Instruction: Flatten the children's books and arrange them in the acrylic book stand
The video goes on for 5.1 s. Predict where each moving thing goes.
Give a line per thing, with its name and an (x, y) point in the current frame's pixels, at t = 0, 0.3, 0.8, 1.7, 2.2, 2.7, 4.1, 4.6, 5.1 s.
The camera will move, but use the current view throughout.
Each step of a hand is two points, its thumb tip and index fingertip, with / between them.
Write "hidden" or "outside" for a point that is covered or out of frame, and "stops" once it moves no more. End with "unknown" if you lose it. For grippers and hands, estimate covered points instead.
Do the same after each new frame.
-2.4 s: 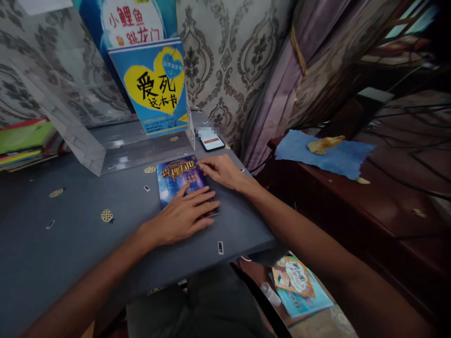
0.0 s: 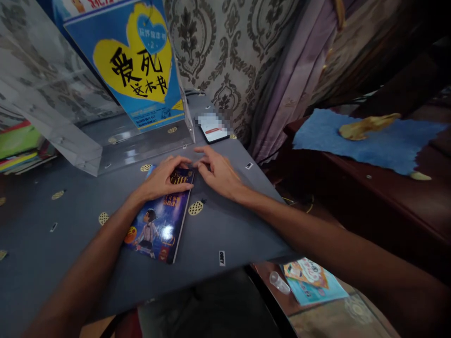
dark blue-purple book with gold title: (161, 211) (163, 212) (160, 213) (159, 214) (158, 213) (158, 214) (158, 196) stops
left hand: (194, 184)/(192, 165) (193, 186)/(184, 173) (191, 182)/(183, 181) (188, 179)/(183, 183) (192, 183)/(184, 183) (165, 268)/(174, 215) (175, 222)/(181, 211) (174, 226)/(181, 212) (167, 213)/(173, 198)
right hand: (198, 166)/(189, 153) (198, 168)/(186, 156) (203, 164)/(190, 152) (203, 164)/(191, 152) (198, 166)/(186, 159) (186, 179)/(186, 179) (181, 194)/(173, 191) (175, 202)/(171, 186) (182, 228)/(170, 184)

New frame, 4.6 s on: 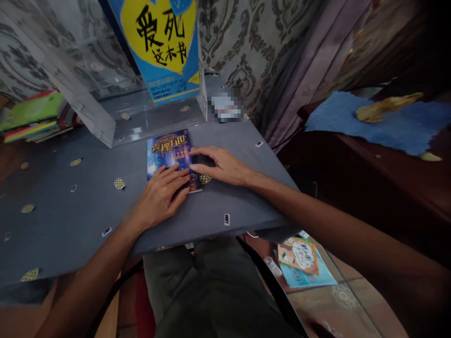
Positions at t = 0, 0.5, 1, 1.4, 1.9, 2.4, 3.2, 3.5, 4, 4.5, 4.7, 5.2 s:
left hand: (187, 188)/(193, 179) (180, 178)/(186, 167) (187, 139)/(192, 132) (181, 139)/(191, 132) (173, 136)/(184, 129) (169, 143)/(173, 134) (169, 145)/(172, 135) (167, 144)/(170, 136) (167, 145)/(169, 136) (160, 151)/(156, 141) (158, 150)/(156, 138) (150, 139)/(151, 140)
right hand: (189, 167)/(185, 155) (193, 193)/(183, 154) (194, 194)/(185, 160) (190, 188)/(180, 149) (175, 152)/(177, 131) (179, 152)/(181, 133) (178, 153)/(179, 134) (176, 150)/(179, 133) (179, 187)/(181, 153) (180, 191)/(181, 155) (180, 191)/(182, 155) (186, 180)/(193, 144)

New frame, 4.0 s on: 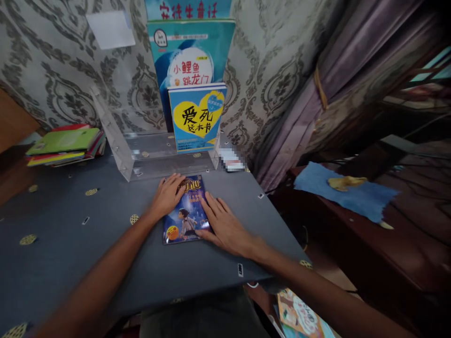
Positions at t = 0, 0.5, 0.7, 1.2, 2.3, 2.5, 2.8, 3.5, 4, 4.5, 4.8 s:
dark blue-purple book with gold title: (186, 209) (186, 209) (188, 209) (190, 207) (183, 172) (186, 169) (190, 150) (196, 139) (197, 146) stops
left hand: (183, 187)/(185, 178) (177, 192)/(173, 181) (176, 191)/(175, 180) (174, 183)/(173, 183) (168, 175)/(162, 169) (170, 171)/(165, 161) (173, 158)/(165, 143) (180, 146)/(172, 133) (181, 150)/(178, 144) (182, 150)/(178, 144) (182, 152)/(177, 141)
right hand: (195, 231)/(198, 197) (195, 235)/(198, 199) (196, 235)/(199, 199) (203, 225)/(209, 191) (203, 185)/(200, 178) (205, 183)/(202, 177) (211, 166)/(207, 159) (214, 149)/(210, 141) (217, 152)/(214, 139) (219, 147)/(218, 132) (219, 144)/(219, 132)

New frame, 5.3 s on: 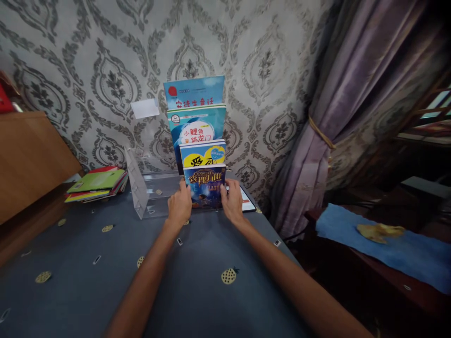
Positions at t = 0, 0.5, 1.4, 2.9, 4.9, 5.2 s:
left hand: (188, 187)/(185, 183) (186, 185)/(184, 184) (185, 183)/(177, 177) (183, 175)/(184, 174) unknown
right hand: (223, 185)/(220, 182) (222, 186)/(221, 183) (222, 184)/(224, 177) (227, 176)/(226, 170) (180, 233)/(173, 234) (179, 232)/(172, 234)

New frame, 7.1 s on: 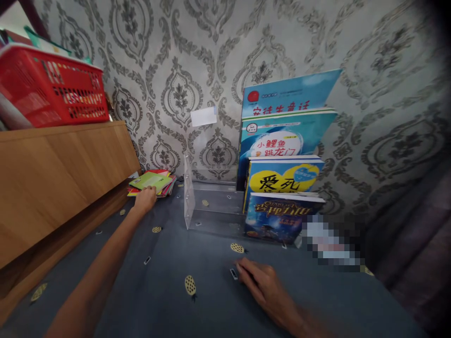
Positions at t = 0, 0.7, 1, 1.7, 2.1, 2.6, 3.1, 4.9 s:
thin lime-green book: (151, 181) (151, 181) (151, 181) (151, 181) (149, 181) (146, 184) (149, 187) (149, 225)
black book with colorful cover: hidden hidden hidden hidden (162, 179) (162, 179) (162, 179) (150, 184)
left hand: (154, 194)/(154, 192) (150, 193)/(152, 188) (150, 196)/(154, 189) (153, 194)/(154, 192) (145, 194)/(150, 191) (139, 192)/(137, 187) (147, 198)/(144, 189) (155, 189)/(160, 193)

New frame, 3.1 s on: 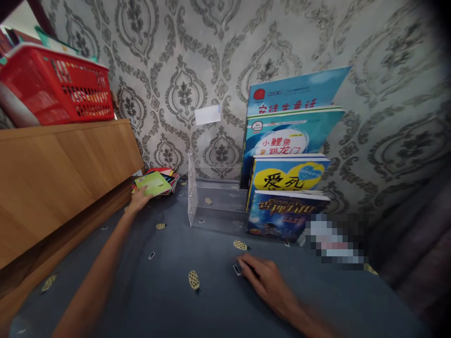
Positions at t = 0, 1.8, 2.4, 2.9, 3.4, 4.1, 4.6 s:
thin lime-green book: (153, 185) (153, 222) (153, 222) (152, 221) (157, 228) (158, 241) (176, 272)
black book with colorful cover: (166, 177) (155, 181) (153, 184) stops
left hand: (151, 195)/(148, 187) (159, 187)/(164, 191) (154, 191)/(156, 195) (158, 213)/(153, 210) (156, 223)/(152, 215) (150, 226)/(150, 224) (160, 259)/(154, 255)

